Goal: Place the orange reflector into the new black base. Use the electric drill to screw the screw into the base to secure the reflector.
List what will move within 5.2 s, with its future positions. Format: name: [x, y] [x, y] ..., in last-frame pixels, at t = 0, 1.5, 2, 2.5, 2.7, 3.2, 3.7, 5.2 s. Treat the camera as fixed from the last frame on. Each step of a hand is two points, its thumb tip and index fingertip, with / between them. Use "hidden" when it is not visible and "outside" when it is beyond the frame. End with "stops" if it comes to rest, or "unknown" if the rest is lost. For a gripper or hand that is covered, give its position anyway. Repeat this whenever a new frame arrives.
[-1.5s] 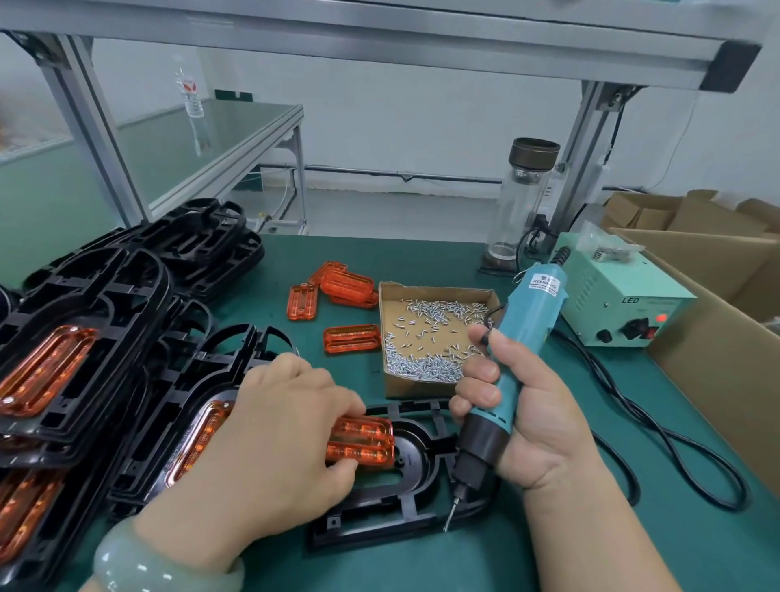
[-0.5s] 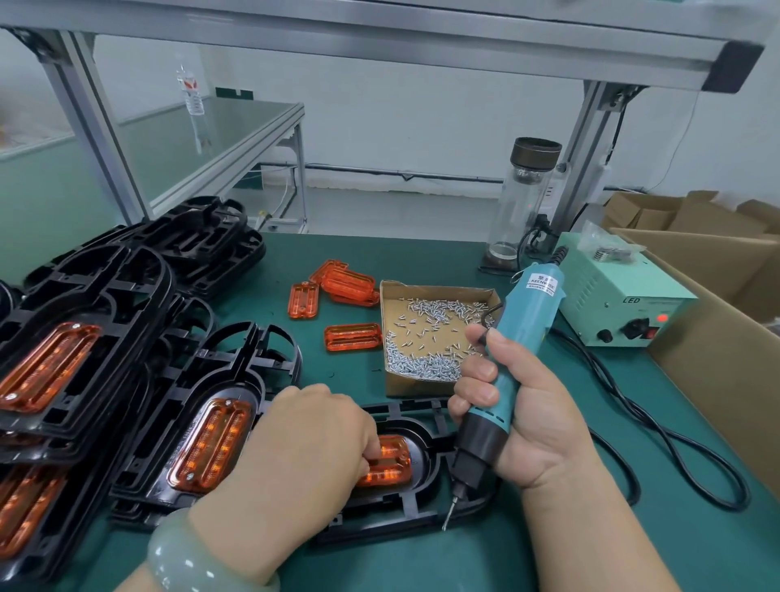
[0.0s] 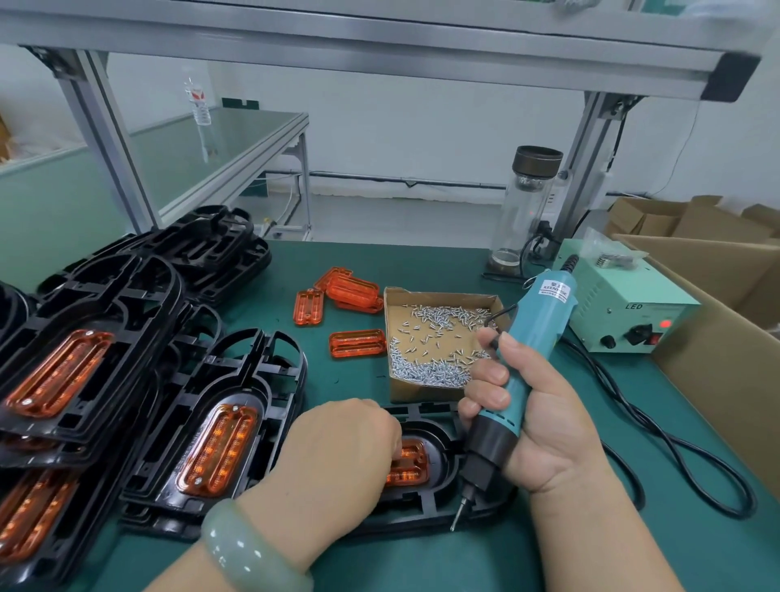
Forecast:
teal electric screwdriver: [522, 364] [522, 365] [516, 366] [535, 362] [550, 364] [557, 365] [559, 365] [565, 315]
small silver screw: hidden hidden hidden hidden hidden [411, 417] [411, 418] [424, 449]
left hand: [379, 437]/[395, 425] [443, 356]/[433, 353] [433, 327]/[427, 343] [370, 383]/[383, 364] [385, 429]/[392, 396] [401, 417]/[411, 422] [400, 411]/[414, 428] [404, 438]/[409, 438]
right hand: [495, 336]/[481, 330] [493, 337]/[480, 330] [494, 333]/[477, 331] [522, 316]/[515, 314] [544, 319]/[537, 318] [543, 319]/[539, 323] [543, 320]/[541, 323] [493, 317]/[501, 303]

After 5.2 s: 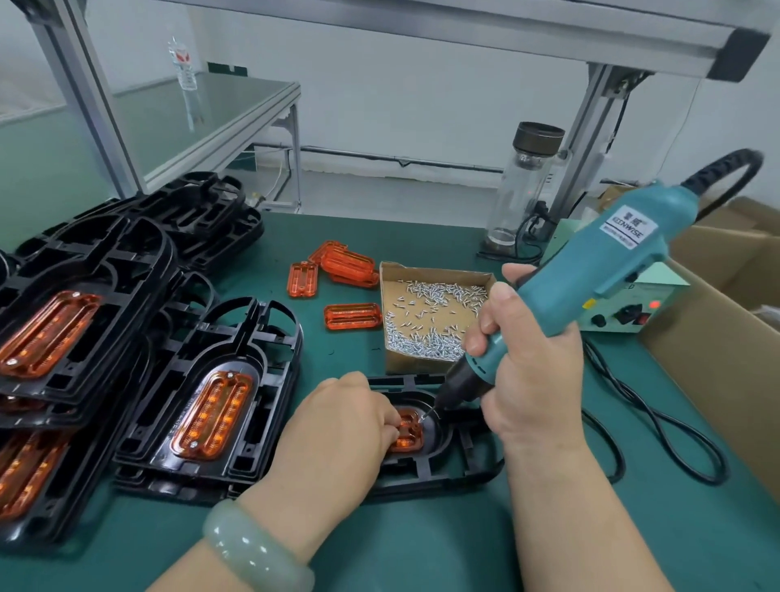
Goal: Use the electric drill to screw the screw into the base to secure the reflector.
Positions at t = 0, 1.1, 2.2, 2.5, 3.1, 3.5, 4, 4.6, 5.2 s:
teal electric screwdriver: [567, 287] [516, 267] [569, 278] [583, 308] [586, 315] [574, 317] [577, 328] [571, 344] [562, 346]
left hand: [400, 408]/[404, 409] [404, 407]/[410, 397] [403, 412]/[407, 402] [401, 400]/[410, 400] [411, 321]/[413, 331] [423, 319]/[430, 326] [416, 288]/[421, 288] [389, 382]/[403, 372] [404, 386]/[417, 401]
right hand: [494, 288]/[502, 275] [438, 294]/[448, 274] [483, 288]/[492, 267] [513, 302]/[518, 286] [526, 301]/[524, 290] [512, 301]/[516, 291] [536, 304]/[535, 290] [553, 303]/[553, 305] [540, 302]/[541, 309]

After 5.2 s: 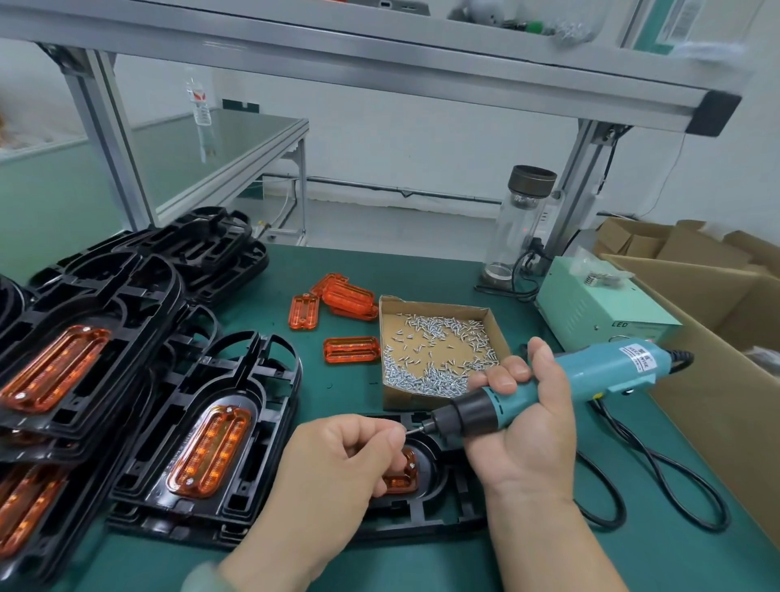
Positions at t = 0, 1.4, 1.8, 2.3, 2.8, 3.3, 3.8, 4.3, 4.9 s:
teal electric screwdriver: [555, 386] [571, 374] [553, 361] [540, 350] [521, 342] [481, 324] [440, 309] [461, 317] [467, 318]
black plastic base: [405, 480] [418, 483] [419, 484] [426, 490] stops
orange reflector: [390, 471] [397, 471] [401, 475] [409, 478] stops
small silver screw: [412, 470] [430, 473] [435, 474] [444, 476] hidden hidden hidden hidden hidden
small silver screw: [407, 433] [401, 442] [396, 457] [388, 464] [380, 468] [378, 471] stops
left hand: [400, 423]/[412, 439] [378, 453]/[379, 413] [395, 464]/[386, 416] [398, 469]/[390, 412] [398, 473]/[390, 418] [401, 481]/[404, 445] [398, 483]/[405, 487] [398, 471]/[386, 440] [398, 470]/[388, 429]
right hand: [533, 341]/[534, 348] [530, 341]/[538, 336] [493, 337]/[506, 331] [475, 340]/[484, 328] [452, 341]/[459, 325] [393, 352]/[403, 320] [361, 365]/[364, 325] [379, 363]/[389, 335] [384, 362]/[389, 326]

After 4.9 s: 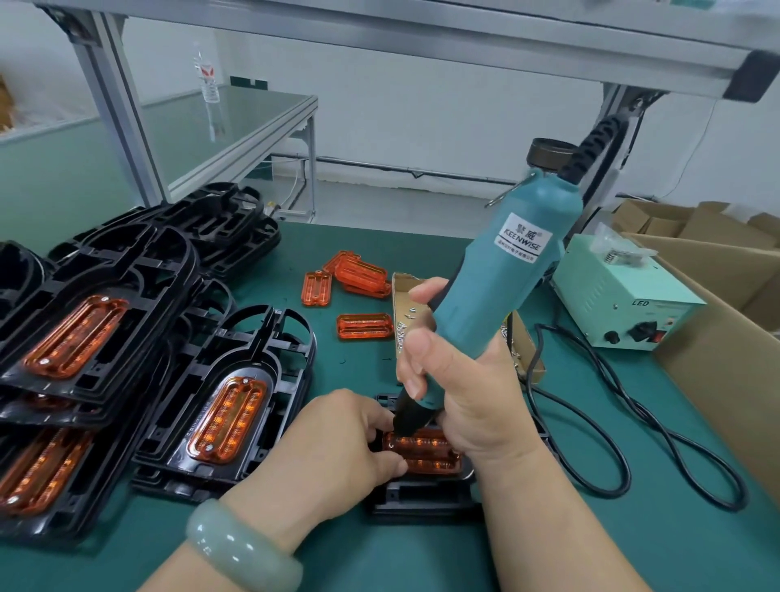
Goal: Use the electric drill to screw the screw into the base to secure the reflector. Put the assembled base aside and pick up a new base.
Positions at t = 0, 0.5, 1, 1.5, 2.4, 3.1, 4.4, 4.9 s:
teal electric screwdriver: [487, 288] [508, 300] [591, 310] [609, 327] [547, 344] [533, 347] [536, 310] [535, 308]
black plastic base: [439, 461] [439, 461] [439, 461] [461, 460] [263, 373] [230, 374] [271, 329] [271, 329]
orange reflector: [423, 450] [423, 450] [423, 450] [440, 456] [264, 380] hidden hidden hidden
black plastic base: [211, 214] [211, 214] [211, 214] [211, 214] [211, 214] [211, 214] [215, 203] [229, 209]
left hand: [412, 442]/[401, 402] [411, 442]/[405, 399] [411, 446]/[406, 398] [470, 512]/[476, 375] [338, 379]/[262, 303] [314, 378]/[253, 301] [260, 249]/[234, 228] [261, 237]/[254, 236]
right hand: [401, 332]/[407, 296] [433, 317]/[434, 291] [536, 288]/[519, 278] [599, 302]/[568, 287] [577, 317]/[524, 293] [551, 321]/[500, 299] [545, 330]/[486, 297] [543, 332]/[485, 297]

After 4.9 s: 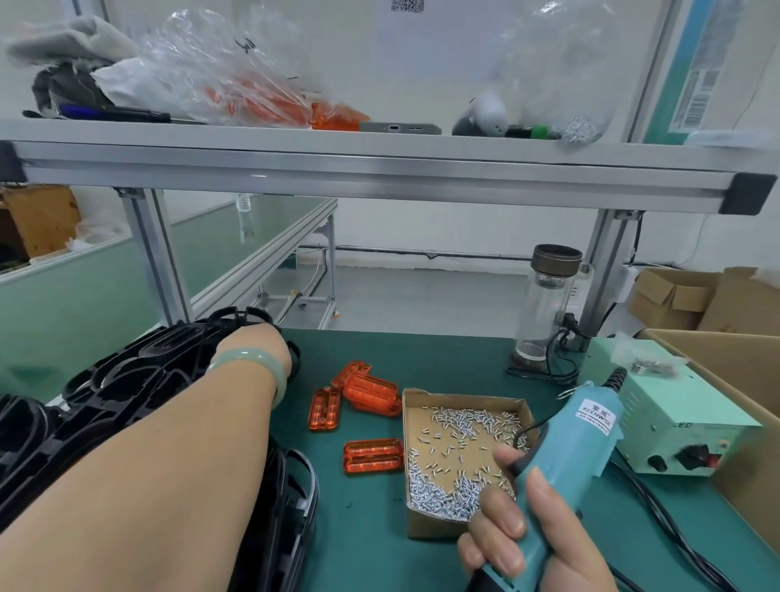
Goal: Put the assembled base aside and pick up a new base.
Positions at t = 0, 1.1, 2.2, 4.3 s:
teal electric screwdriver: [555, 486] [567, 482] [548, 503] hidden
black plastic base: [238, 339] [294, 366] [295, 377] outside
left hand: [270, 358]/[264, 356] [324, 403]/[294, 389] [317, 417]/[296, 397] unknown
right hand: [565, 538]/[497, 455] [560, 518]/[497, 448] [524, 469]/[496, 446] unknown

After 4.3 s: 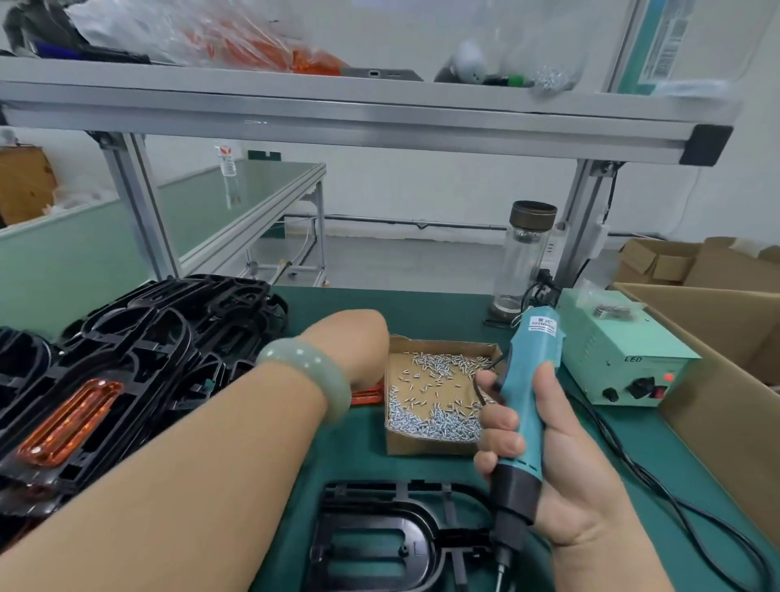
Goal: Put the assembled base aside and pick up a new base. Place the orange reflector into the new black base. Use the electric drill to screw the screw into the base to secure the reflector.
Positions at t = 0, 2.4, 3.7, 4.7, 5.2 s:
teal electric screwdriver: hidden [511, 422] [507, 417] [517, 410] [552, 416]
orange reflector: [366, 393] [400, 553] [391, 550] stops

